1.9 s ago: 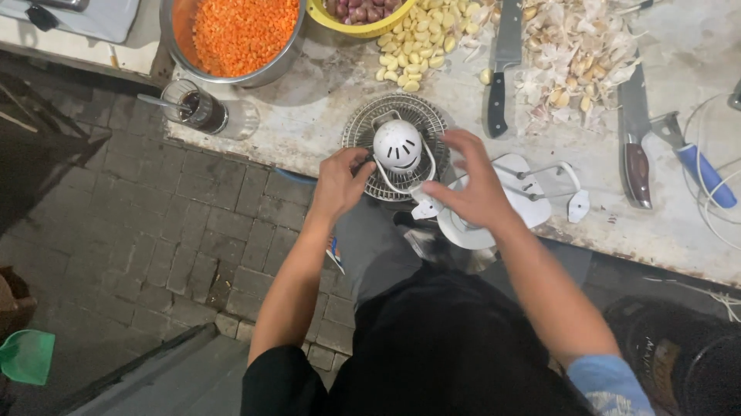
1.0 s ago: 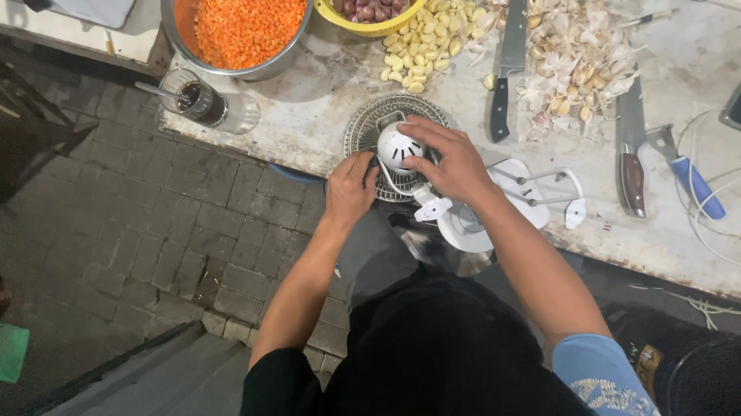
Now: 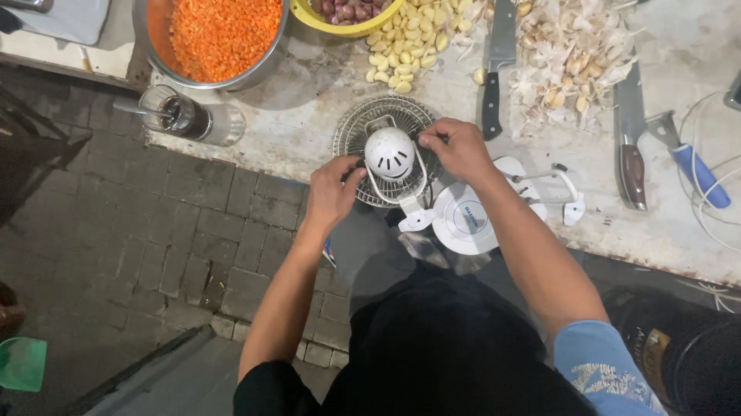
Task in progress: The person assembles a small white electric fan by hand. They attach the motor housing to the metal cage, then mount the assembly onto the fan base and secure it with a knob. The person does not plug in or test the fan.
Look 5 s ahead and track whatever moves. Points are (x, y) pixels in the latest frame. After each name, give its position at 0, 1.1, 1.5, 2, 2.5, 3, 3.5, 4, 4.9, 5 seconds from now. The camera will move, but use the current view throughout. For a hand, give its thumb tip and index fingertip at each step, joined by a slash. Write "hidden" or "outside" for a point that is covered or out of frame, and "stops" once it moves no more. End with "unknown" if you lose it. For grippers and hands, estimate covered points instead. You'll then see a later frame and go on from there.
left hand: (363, 167)/(358, 159) (358, 165)/(354, 156) (362, 168)/(359, 161) (361, 169)/(359, 162) (386, 191)/(397, 119) (399, 194)/(411, 132) stops
right hand: (419, 134)/(421, 137) (415, 161)/(419, 168) (418, 164)/(421, 168) (420, 162)/(422, 167) (434, 227)/(436, 216) (429, 158)/(427, 146) (423, 144)/(425, 157) (426, 149)/(428, 146) (423, 141)/(429, 156) (423, 141)/(430, 158)

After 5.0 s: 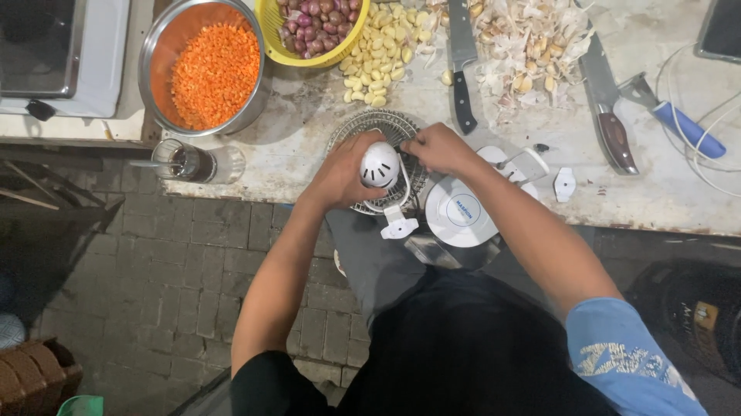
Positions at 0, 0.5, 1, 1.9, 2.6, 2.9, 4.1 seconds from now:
white fan head with wire cage: (376, 163) (375, 161) (377, 162) (385, 172) (392, 188) (384, 178) (423, 140)
white fan base: (479, 196) (479, 196) (479, 196) (479, 196) (469, 201) (458, 187) (470, 182)
left hand: (384, 196)/(383, 139) (383, 195)/(381, 138) (383, 194)/(382, 138) (398, 200)/(400, 144) (417, 185)/(390, 134) (436, 177)/(405, 125) (478, 171)/(479, 119)
right hand: (404, 146)/(414, 160) (403, 153)/(404, 147) (402, 149)/(403, 151) (578, 200)/(587, 187) (501, 193)/(502, 187) (485, 193)/(484, 186) (558, 198)/(566, 169)

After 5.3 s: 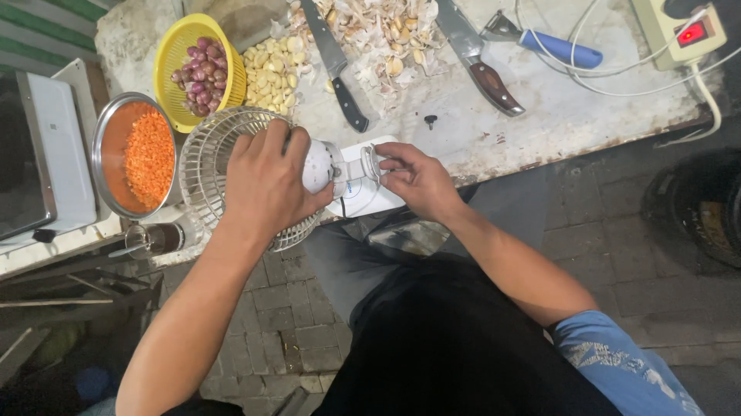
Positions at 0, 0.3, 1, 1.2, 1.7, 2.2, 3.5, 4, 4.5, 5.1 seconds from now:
white fan head with wire cage: (259, 176) (259, 174) (262, 174) (264, 176) (287, 178) (304, 177) stops
small white clamp plate: (373, 164) (372, 164) (393, 175) (393, 174) (400, 180) (402, 180) (414, 163) (405, 177) (412, 180) (394, 170)
black screw knob: (430, 120) (430, 120) (430, 120) (430, 120) (430, 120) (430, 120) (432, 164) (421, 178) hidden hidden
left hand: (331, 177)/(299, 136) (332, 181)/(297, 139) (333, 176)/(303, 136) (330, 177)/(304, 135) (344, 180)/(324, 144) (360, 181)/(343, 148) stops
right hand: (384, 181)/(381, 149) (383, 185)/(379, 156) (366, 190)/(374, 163) (365, 195)/(374, 162) (383, 192)/(387, 165) (393, 196)/(397, 170) (435, 172)/(430, 158) (416, 182)/(408, 168) (416, 194)/(428, 183) (399, 172)/(404, 173)

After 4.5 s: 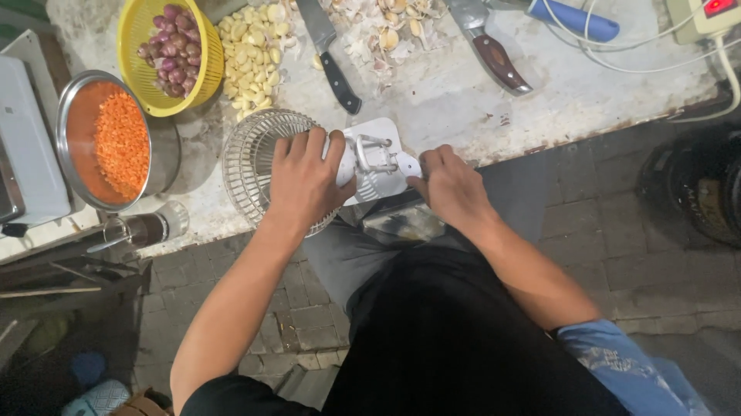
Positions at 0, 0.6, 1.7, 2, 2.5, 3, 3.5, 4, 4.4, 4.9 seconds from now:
white fan head with wire cage: (287, 171) (288, 172) (288, 171) (287, 171) (284, 172) (264, 175) (241, 181) (229, 179) stops
small white clamp plate: (409, 166) (389, 156) (391, 156) (389, 155) (387, 156) (374, 157) (367, 157) stops
black screw knob: hidden hidden (406, 159) (405, 158) (402, 154) (388, 154) (381, 156) stops
left hand: (351, 170)/(335, 138) (350, 172)/(334, 138) (350, 171)/(333, 137) (350, 171)/(334, 138) (348, 173)/(331, 137) (337, 175)/(313, 138) (324, 181)/(291, 140) (318, 176)/(285, 136) stops
right hand: (413, 181)/(426, 169) (395, 158)/(400, 158) (401, 166)/(399, 155) (400, 159)/(394, 154) (400, 155)/(396, 151) (390, 151)/(388, 143) (389, 162)/(381, 142) (374, 147)/(382, 157) (385, 150)/(378, 143) (383, 141)/(384, 146)

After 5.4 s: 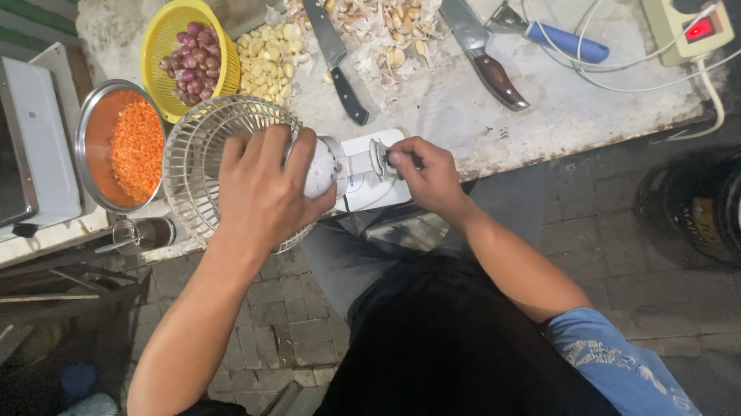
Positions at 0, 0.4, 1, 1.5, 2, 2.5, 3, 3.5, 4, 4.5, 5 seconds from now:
left hand: (333, 176)/(306, 133) (335, 174)/(307, 133) (335, 175)/(307, 134) (335, 176)/(306, 138) (333, 179)/(306, 138) (335, 174)/(307, 136) (337, 178)/(311, 139) (345, 177)/(317, 140) (350, 179)/(319, 138) stops
right hand: (393, 154)/(390, 152) (391, 161)/(389, 148) (402, 160)/(397, 150) (408, 157)/(409, 181) (399, 146)/(403, 154) (394, 166)/(385, 151) (396, 146)/(392, 154) (402, 145)/(403, 180) (403, 142)/(400, 164) (397, 153)/(397, 168) (399, 167)/(393, 149)

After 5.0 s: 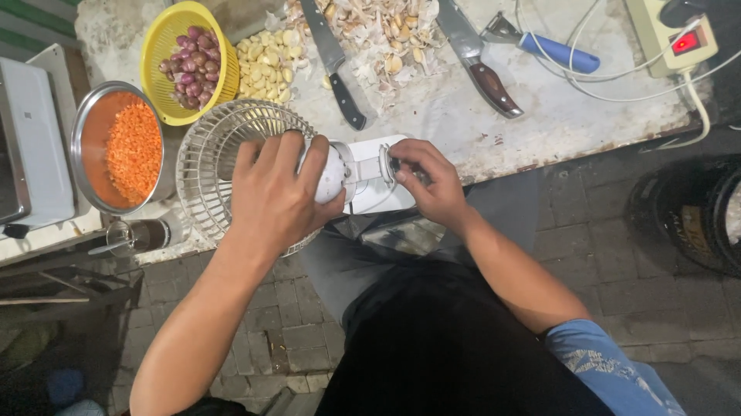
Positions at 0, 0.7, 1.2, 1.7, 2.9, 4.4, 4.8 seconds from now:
white fan head with wire cage: (257, 174) (258, 175) (260, 173) (259, 170) (290, 167) (296, 163) (296, 163)
black screw knob: (396, 165) (397, 166) (397, 168) (396, 164) (406, 174) stops
left hand: (348, 184)/(319, 140) (352, 181)/(322, 137) (348, 181)/(325, 139) (349, 178)/(325, 137) (358, 181)/(349, 147) (367, 186)/(357, 148) (365, 189)/(356, 149)
right hand: (396, 170)/(391, 153) (404, 160)/(403, 156) (400, 156)/(397, 158) (397, 169)/(399, 166) (407, 172)/(406, 164) (409, 171)/(412, 181) (410, 184)/(418, 169)

